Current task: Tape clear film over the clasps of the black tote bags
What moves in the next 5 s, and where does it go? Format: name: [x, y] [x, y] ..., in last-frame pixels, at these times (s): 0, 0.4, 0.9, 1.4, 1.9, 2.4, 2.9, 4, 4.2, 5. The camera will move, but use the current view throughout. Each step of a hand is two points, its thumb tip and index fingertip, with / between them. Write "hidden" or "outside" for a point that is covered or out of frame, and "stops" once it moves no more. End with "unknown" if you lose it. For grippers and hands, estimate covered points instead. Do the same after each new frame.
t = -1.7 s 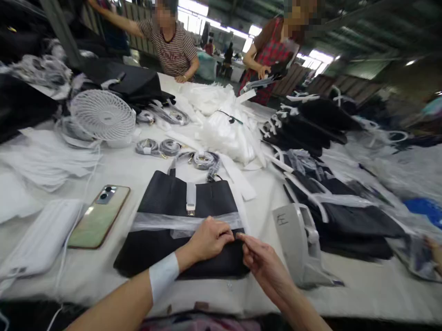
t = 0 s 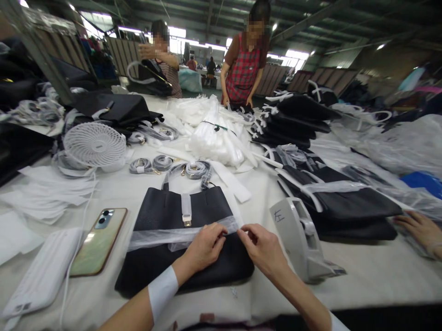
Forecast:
clear film strip: [183, 235] [182, 236] [176, 239] [177, 240] [177, 241] [176, 241] [182, 237] stops
left hand: [224, 237]/[227, 237] [222, 234]/[228, 230] [223, 254]/[229, 233] [222, 255]/[227, 234] unknown
right hand: [240, 229]/[240, 233] [233, 225]/[234, 231] [239, 227]/[237, 230] [325, 249]/[318, 259] [374, 278]/[367, 283] [348, 298]/[344, 314] [328, 295]/[324, 296] [226, 223]/[232, 228] [230, 224]/[236, 233] [235, 216]/[241, 221]

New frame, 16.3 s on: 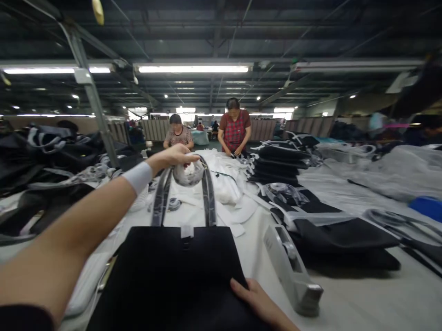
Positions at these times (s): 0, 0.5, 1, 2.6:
black tote bag with wrapped handles: [176, 280] [194, 258] [192, 252] [184, 261]
left hand: [199, 161]/[189, 165] [196, 206]/[194, 205] [190, 205]/[191, 194] [155, 261]/[154, 250]

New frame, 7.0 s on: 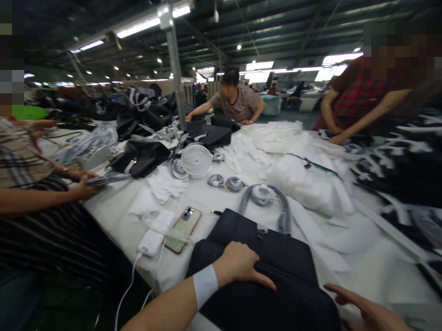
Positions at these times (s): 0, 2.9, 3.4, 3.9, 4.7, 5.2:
black tote bag with wrapped handles: [259, 280] [393, 255] [262, 295] [262, 305] [264, 280] [264, 280]
clear film strip: [176, 235] hidden outside outside outside [201, 237]
left hand: [274, 290]/[247, 268] [383, 204]/[352, 169] [291, 306]/[292, 278] [285, 324]/[294, 294] [193, 261]/[189, 252] [215, 243]/[212, 242]

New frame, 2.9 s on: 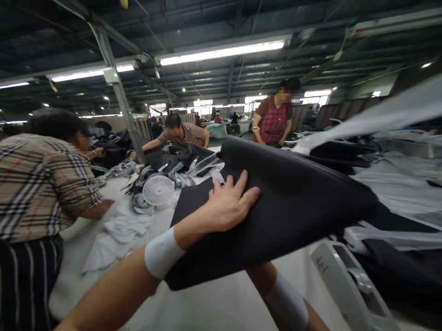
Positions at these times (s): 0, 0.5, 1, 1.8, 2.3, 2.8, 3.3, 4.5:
black tote bag with wrapped handles: [266, 211] [233, 286] [234, 294] [233, 273] stops
clear film strip: hidden [354, 258] [354, 258] [354, 258] [174, 256] [158, 238] [137, 237] [335, 269]
left hand: [252, 187]/[246, 173] [252, 282]/[251, 261] [253, 301]/[255, 274] [170, 284]/[165, 279] [189, 258]/[187, 260] [149, 214]/[150, 214] [117, 211]/[115, 210] [255, 271]/[248, 247]

